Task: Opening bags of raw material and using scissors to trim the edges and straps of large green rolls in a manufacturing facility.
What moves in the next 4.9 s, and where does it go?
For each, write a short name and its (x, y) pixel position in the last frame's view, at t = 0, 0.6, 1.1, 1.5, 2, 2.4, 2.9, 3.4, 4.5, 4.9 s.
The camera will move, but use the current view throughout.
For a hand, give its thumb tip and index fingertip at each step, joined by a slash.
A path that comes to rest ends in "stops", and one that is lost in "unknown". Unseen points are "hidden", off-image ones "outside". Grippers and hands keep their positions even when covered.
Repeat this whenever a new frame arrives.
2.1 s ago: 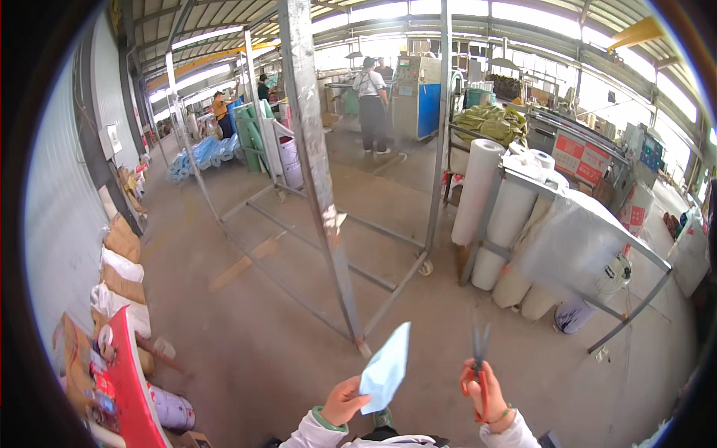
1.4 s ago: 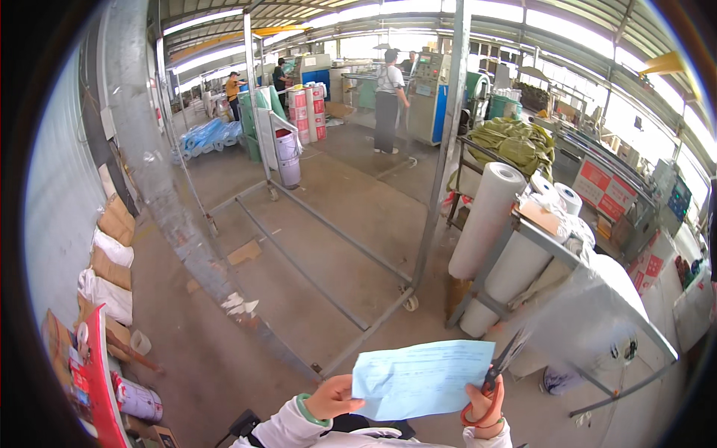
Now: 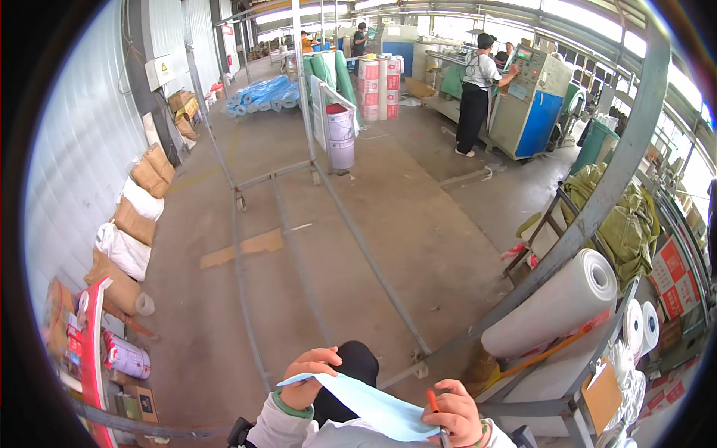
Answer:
light blue paper sheet: (370, 405) (381, 253) (384, 186) (423, 155) (460, 132) (433, 113) (422, 99) (419, 87) (395, 75) (393, 74)
red-handled scissors: (440, 426) (439, 266) (443, 193) (458, 153) (494, 133) (462, 109) (441, 93) (434, 83) (411, 73) (408, 71)
left hand: (328, 379)/(336, 374) (357, 227)/(358, 227) (363, 162)/(365, 164) (403, 140)/(402, 143) (445, 120)/(446, 119) (420, 102)/(420, 104) (407, 93)/(406, 94) (407, 83)/(405, 84) (386, 73)/(385, 74) (383, 71)/(383, 72)
right hand: (430, 436)/(429, 419) (416, 262)/(420, 260) (420, 189)/(428, 190) (446, 156)/(449, 146) (483, 130)/(482, 135) (454, 107)/(453, 113) (438, 92)/(434, 96) (433, 82)/(429, 85) (408, 75)/(407, 72) (405, 72)/(403, 70)

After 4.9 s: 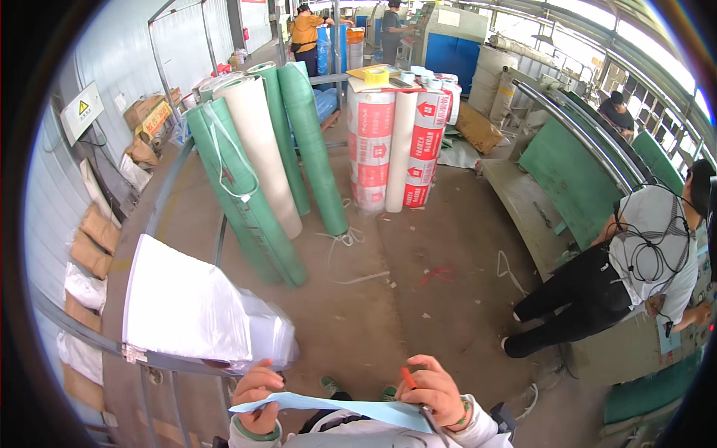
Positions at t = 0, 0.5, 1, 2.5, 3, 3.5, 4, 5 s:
light blue paper sheet: (336, 408) (270, 334) (278, 228) (233, 87) stops
red-handled scissors: (425, 410) (331, 339) (389, 203) (329, 117) (273, 109) (231, 105) (229, 113) (237, 106)
long green-white edge strip: (232, 166) (232, 166) (232, 166) (211, 168) (226, 162) (223, 148) (194, 134) (186, 162)
left hand: (277, 402)/(274, 399) (231, 331)/(231, 326) (237, 224)/(236, 213) (206, 109)/(199, 109) (216, 119)/(212, 122) (202, 110)/(204, 113) (161, 110)/(164, 111) (170, 146)/(170, 143)
right hand: (405, 406)/(400, 396) (307, 352)/(320, 333) (366, 218)/(371, 203) (323, 126)/(320, 113) (272, 119)/(271, 104) (238, 101)/(237, 98) (232, 109)/(234, 110) (240, 107)/(241, 106)

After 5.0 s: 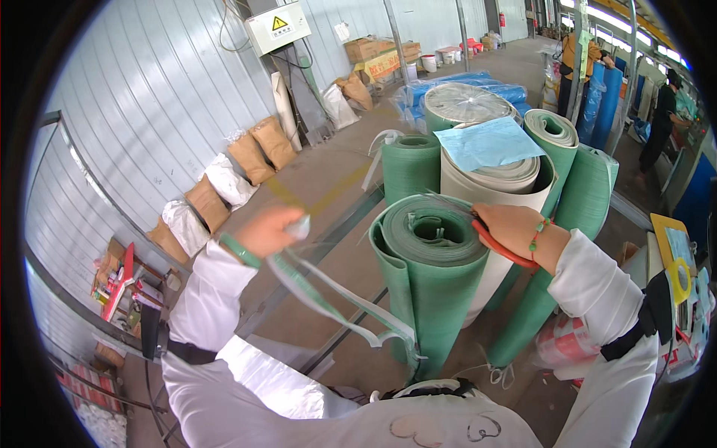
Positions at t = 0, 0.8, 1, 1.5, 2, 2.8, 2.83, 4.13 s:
red-handled scissors: (475, 215) (474, 238) (485, 249) (472, 268) (476, 276) (478, 272) (474, 271) (460, 227)
large green roll: (431, 282) (431, 282) (431, 282) (431, 282) (431, 282) (431, 282) (431, 282) (403, 294)
long green-white edge strip: (319, 295) (293, 299) stops
left hand: (301, 242)/(303, 229) (412, 256)/(410, 251) (410, 255)/(405, 252) (400, 264)/(397, 261) (326, 228)/(321, 235) (385, 259)/(379, 260) (384, 257)/(378, 258) (343, 281)/(353, 256)
right hand: (480, 227)/(483, 217) (482, 251)/(474, 232) (502, 252)/(504, 243) (496, 273)/(499, 262) (491, 281)/(498, 274) (494, 280)/(500, 270) (492, 279)/(498, 267) (470, 234)/(459, 217)

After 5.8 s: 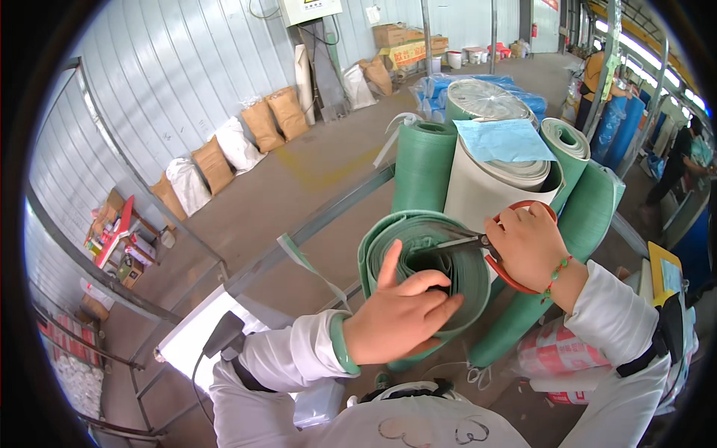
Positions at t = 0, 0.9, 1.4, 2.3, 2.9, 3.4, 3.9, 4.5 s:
red-handled scissors: (482, 242) (458, 261) (450, 258) (430, 267) (451, 268) (445, 260) (440, 217) (447, 236)
large green roll: (423, 286) (394, 291) (392, 288) (375, 306) (384, 299) (386, 300) (380, 298) (401, 300)
left hand: (429, 342)/(456, 301) (402, 352)/(425, 326) (398, 343)/(424, 315) (385, 363)/(404, 341) (392, 357)/(411, 329) (397, 357)/(414, 332) (377, 349)/(393, 312) (357, 219)/(355, 203)
right hand: (500, 246)/(497, 225) (485, 261)/(479, 245) (479, 263)/(470, 251) (448, 268)/(446, 258) (478, 265)/(476, 254) (469, 265)/(453, 241) (426, 241)/(435, 231) (434, 254)/(443, 247)

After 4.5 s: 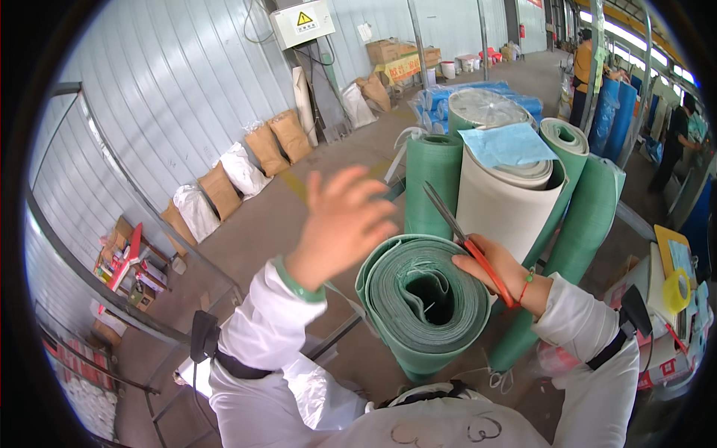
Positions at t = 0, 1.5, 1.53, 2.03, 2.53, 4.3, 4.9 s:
red-handled scissors: (464, 240) (478, 283) (477, 284) (454, 203) (430, 338) hidden (477, 315)
large green roll: (425, 305) (429, 317) (427, 318) (429, 318) (443, 312) (591, 439) (503, 288)
left hand: (377, 230)/(374, 214) (405, 316)/(393, 299) (404, 316)/(392, 300) (386, 317)/(383, 309) (407, 355)/(418, 354) (499, 391)/(516, 397) (442, 319)/(471, 329)
right hand: (454, 258)/(460, 251) (502, 281)/(493, 270) (498, 281)/(490, 270) (455, 245)/(464, 231) (436, 361)/(424, 316) unknown

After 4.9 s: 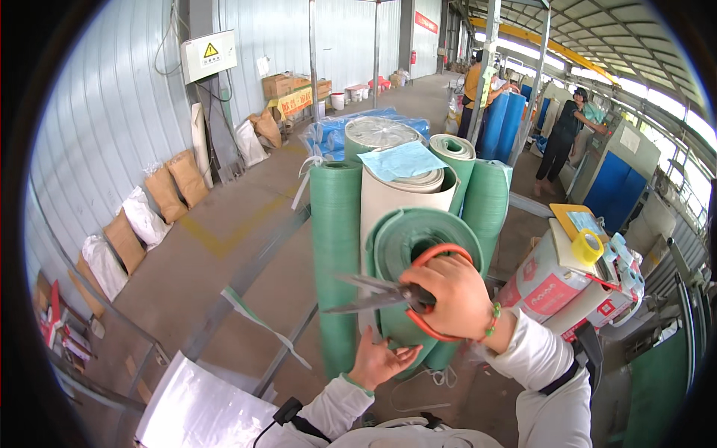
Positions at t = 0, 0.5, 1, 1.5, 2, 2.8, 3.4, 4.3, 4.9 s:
red-handled scissors: (409, 296) (434, 263) (514, 227) (523, 259) (539, 245) (543, 249) (512, 192) (496, 177) (535, 305)
large green roll: (421, 280) (363, 258) (406, 236) (383, 243) (421, 227) (466, 218) (476, 219) stops
short pale edge strip: (503, 175) (503, 175) (503, 175) (503, 175) (503, 175) (503, 175) (488, 180) (497, 153) hidden
left hand: (374, 324)/(402, 328) (354, 278)/(349, 267) (430, 254)/(425, 235) (387, 250)/(379, 215) (463, 250)/(461, 225) (483, 195)/(478, 183) (480, 169)/(476, 169) (494, 144)/(490, 145) (571, 200)/(577, 190)
right hand: (420, 300)/(410, 278) (436, 275)/(434, 249) (511, 241)/(509, 220) (513, 269)/(510, 248) (530, 251)/(525, 246) (534, 257)/(536, 243) (518, 198)/(523, 201) (507, 182)/(507, 184) (535, 307)/(536, 309)

